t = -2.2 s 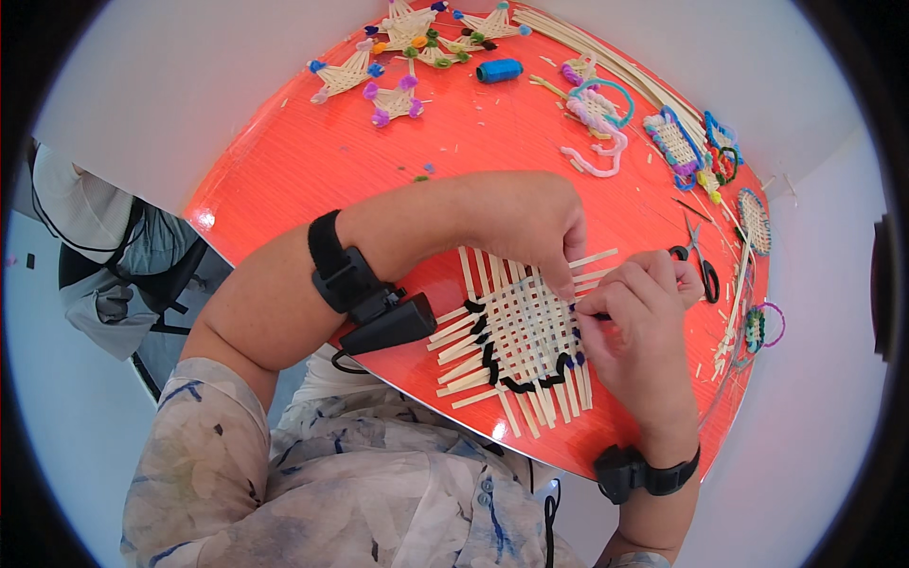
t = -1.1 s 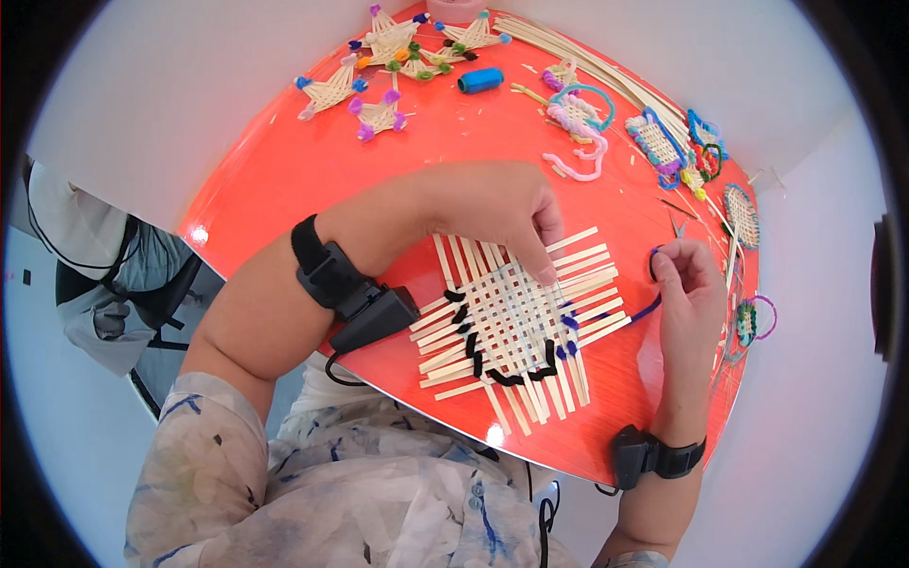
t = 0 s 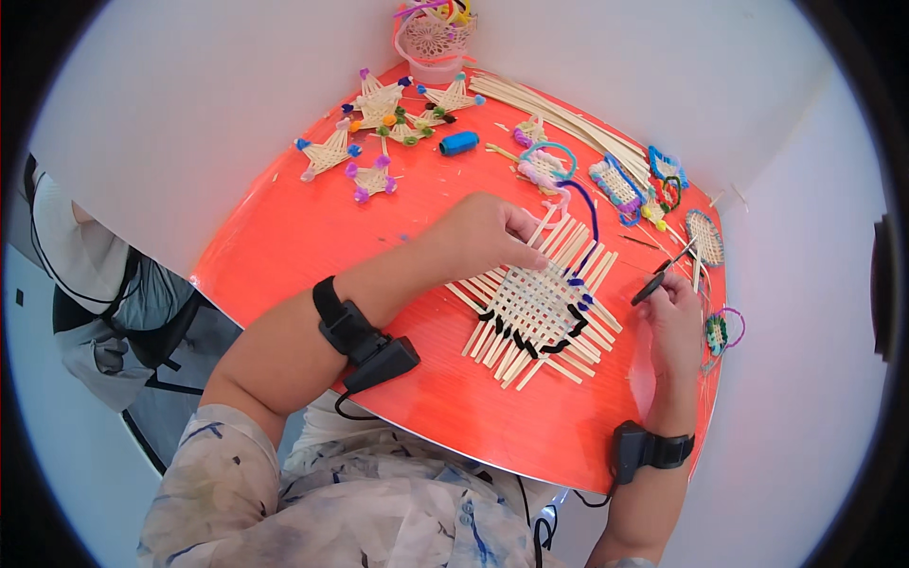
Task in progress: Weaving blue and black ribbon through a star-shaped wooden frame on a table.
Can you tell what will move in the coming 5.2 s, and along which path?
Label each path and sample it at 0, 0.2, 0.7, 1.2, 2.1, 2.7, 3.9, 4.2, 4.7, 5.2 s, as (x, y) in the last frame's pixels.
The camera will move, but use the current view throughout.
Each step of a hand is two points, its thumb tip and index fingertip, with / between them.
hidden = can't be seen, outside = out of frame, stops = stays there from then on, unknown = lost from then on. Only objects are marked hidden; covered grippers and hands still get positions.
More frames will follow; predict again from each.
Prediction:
woven wooden strip frame: (537, 305) (540, 299) (541, 281) (550, 281) (553, 298) (553, 306) (550, 305) (535, 338) (528, 374) (523, 387)
dark blue fuzzy ribbon: (592, 220) (589, 212) (587, 187) (590, 182) (603, 192) (614, 200) (593, 210) (616, 262) (624, 322) (622, 338)
black-handled scissors: (663, 271) (677, 275) (687, 267) (612, 293) (592, 295) (589, 299) (664, 289) (648, 293) (628, 267) (628, 267)
left hand: (542, 268)/(534, 263) (541, 257)/(532, 253) (540, 241)/(534, 233) (550, 244)/(541, 237) (559, 263)/(553, 257) (570, 274)/(561, 267) (552, 263)/(542, 259) (550, 303)/(548, 296) (553, 342)/(548, 331) (547, 359)/(545, 348)
right hand: (649, 287)/(649, 278) (674, 279)/(670, 258) (669, 306)/(673, 238) (605, 301)/(599, 305) (583, 308)/(584, 320) (577, 311)/(580, 317) (655, 289)/(647, 299) (647, 301)/(652, 306) (624, 280)/(613, 277) (665, 264)/(644, 271)

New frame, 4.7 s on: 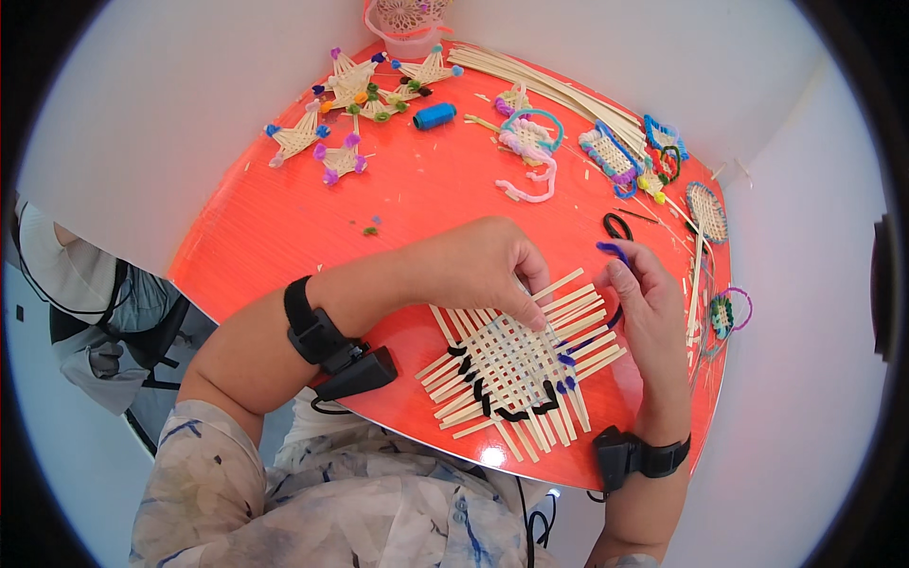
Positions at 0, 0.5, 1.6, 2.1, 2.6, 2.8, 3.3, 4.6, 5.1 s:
woven wooden strip frame: (511, 364) (505, 379) (490, 367) (488, 365) (489, 364) (490, 363) (505, 350) (516, 338) (514, 337)
dark blue fuzzy ribbon: (618, 305) (616, 323) (538, 329) (530, 334) (526, 332) (527, 333) (539, 314) (561, 311) (563, 310)
left hand: (537, 329)/(533, 316) (531, 349)/(529, 336) (514, 328)/(507, 313) (512, 325)/(506, 311) (512, 324)/(506, 311) (514, 325)/(509, 312) (521, 305)/(516, 298) (529, 294)/(522, 286) (527, 292)/(521, 284)
right hand: (617, 259)/(605, 255) (663, 241)/(639, 249) (549, 330)/(545, 320) (542, 338)/(537, 324) (545, 336)/(548, 336) (546, 338)/(550, 337) (546, 317)/(559, 319) (558, 310)/(566, 309) (559, 308)/(567, 307)

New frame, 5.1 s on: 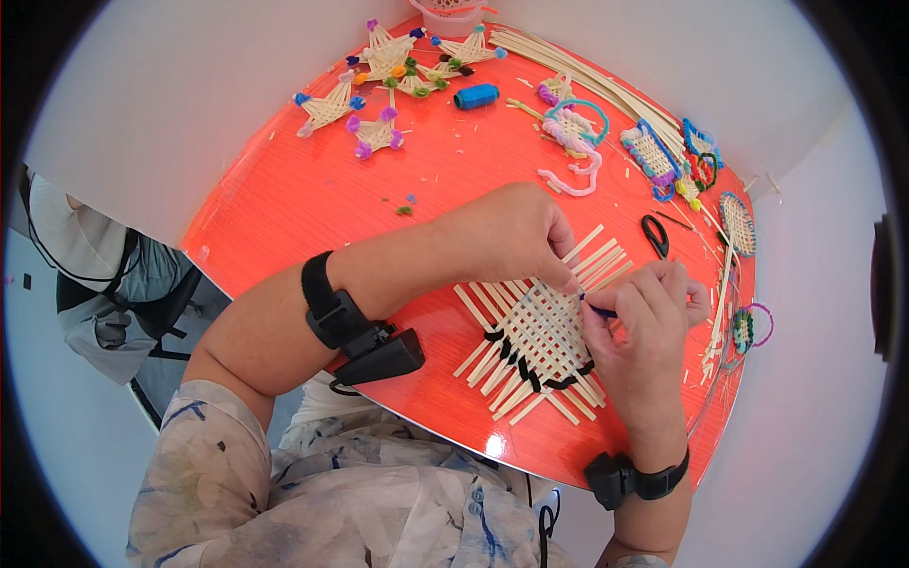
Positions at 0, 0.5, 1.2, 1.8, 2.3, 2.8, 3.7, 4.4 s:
dark blue fuzzy ribbon: (601, 311) hidden hidden (614, 270) (601, 300) (629, 306) (621, 295) (643, 302)
left hand: (565, 288)/(558, 280) (565, 290)/(558, 282) (565, 291)/(559, 281) (564, 293)/(558, 283) (562, 307)/(558, 297) (570, 298)/(568, 288) (575, 308)/(572, 295) (575, 316)/(575, 303)
right hand: (595, 309)/(606, 309) (589, 308)/(599, 305) (589, 311)/(595, 298) (649, 278)/(665, 240) (632, 293)/(639, 289) (696, 279)/(679, 259) (652, 288)/(659, 281) (700, 287)/(658, 306)

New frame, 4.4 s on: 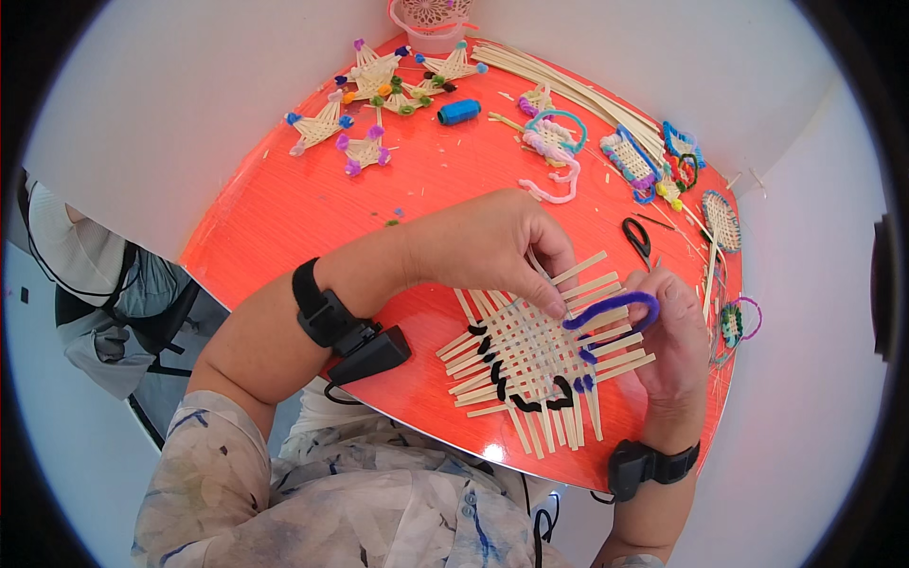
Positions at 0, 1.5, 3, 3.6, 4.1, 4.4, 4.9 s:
woven wooden strip frame: (533, 351) (530, 346) (539, 332) (551, 331) (557, 342) (557, 342) (556, 329)
dark blue fuzzy ribbon: (622, 300) (593, 316) (632, 250) (584, 285) stops
left hand: (556, 317)/(557, 304) (554, 316)/(555, 305) (558, 296)/(557, 288) (564, 281)/(562, 273) (578, 287)/(577, 280) (575, 284)/(577, 278) (575, 276)/(570, 273)
right hand: (677, 281)/(637, 302) (604, 285)/(608, 282) (602, 288)/(614, 269) (589, 313)/(585, 285) (586, 320)/(593, 283) (592, 318)/(586, 272) (578, 316)/(578, 271)

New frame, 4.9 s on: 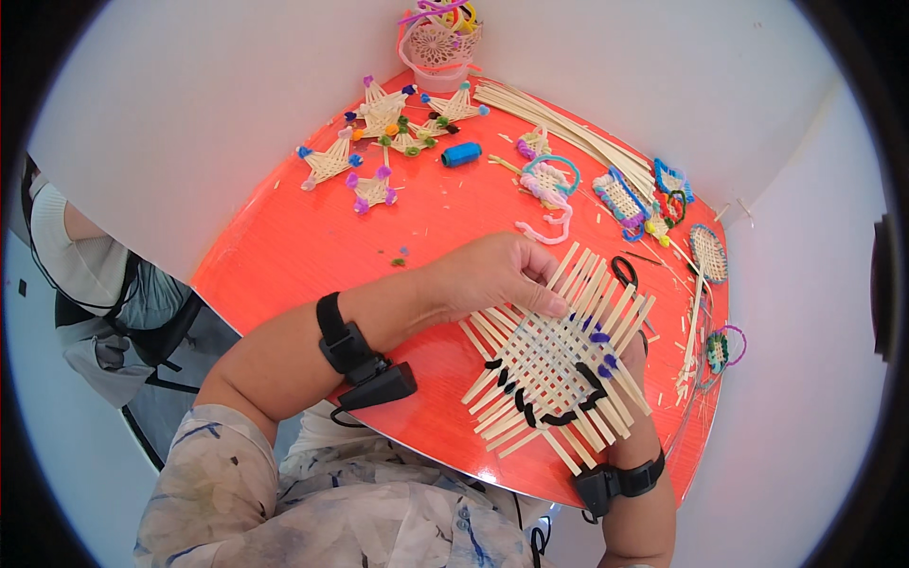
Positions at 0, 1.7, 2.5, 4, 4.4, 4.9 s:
woven wooden strip frame: (550, 362) (537, 365) (544, 358) (545, 344) (543, 347) (540, 351)
dark blue fuzzy ribbon: (582, 322) (583, 346) stops
left hand: (568, 315)/(564, 311) (556, 323)/(550, 319) (553, 322)/(563, 295) (563, 300)/(557, 289) (556, 305)/(554, 291) (548, 311)/(550, 296)
right hand: (570, 350)/(571, 310) (568, 348)/(567, 320) (568, 342)/(575, 322) (573, 343)/(581, 326) (573, 344)/(578, 327) (562, 344)/(572, 320)

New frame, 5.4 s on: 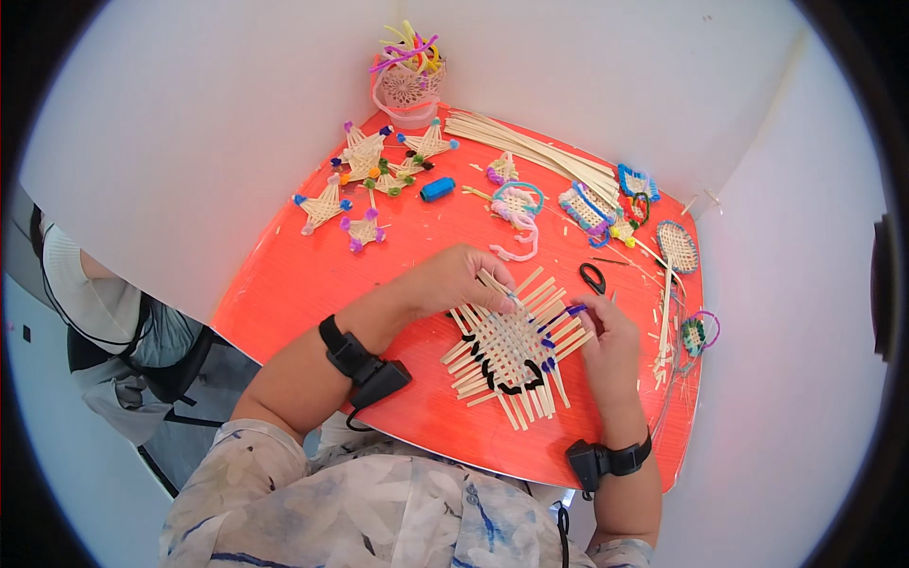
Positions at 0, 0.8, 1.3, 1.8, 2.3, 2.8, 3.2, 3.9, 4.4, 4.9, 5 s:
woven wooden strip frame: (510, 345) (502, 382) (510, 369) (509, 370) (508, 370) (511, 364) (511, 345) (513, 346) (518, 349) stops
dark blue fuzzy ribbon: (574, 311) (590, 302) (612, 301) (610, 300) (600, 306) (568, 311) (551, 296) (555, 295) (562, 298) (565, 301) (568, 302)
left hand: (511, 310)/(512, 301) (516, 351)/(519, 340) (522, 334)/(522, 325) (523, 338)/(522, 328) (521, 336)/(520, 326) (522, 333)/(516, 321) (522, 308)/(514, 300) (523, 308)/(518, 298) (526, 312)/(520, 302) (529, 316)/(520, 299) (529, 320)/(522, 301)
right hand: (580, 317)/(579, 304) (607, 299)/(597, 286) (636, 298)/(621, 290) (634, 297)/(623, 288) (625, 302)/(613, 293) (579, 326)/(571, 315) (551, 334)/(554, 324) (545, 328)/(545, 319) (543, 321)/(551, 318) (540, 326)/(544, 321) (535, 331)/(541, 318)

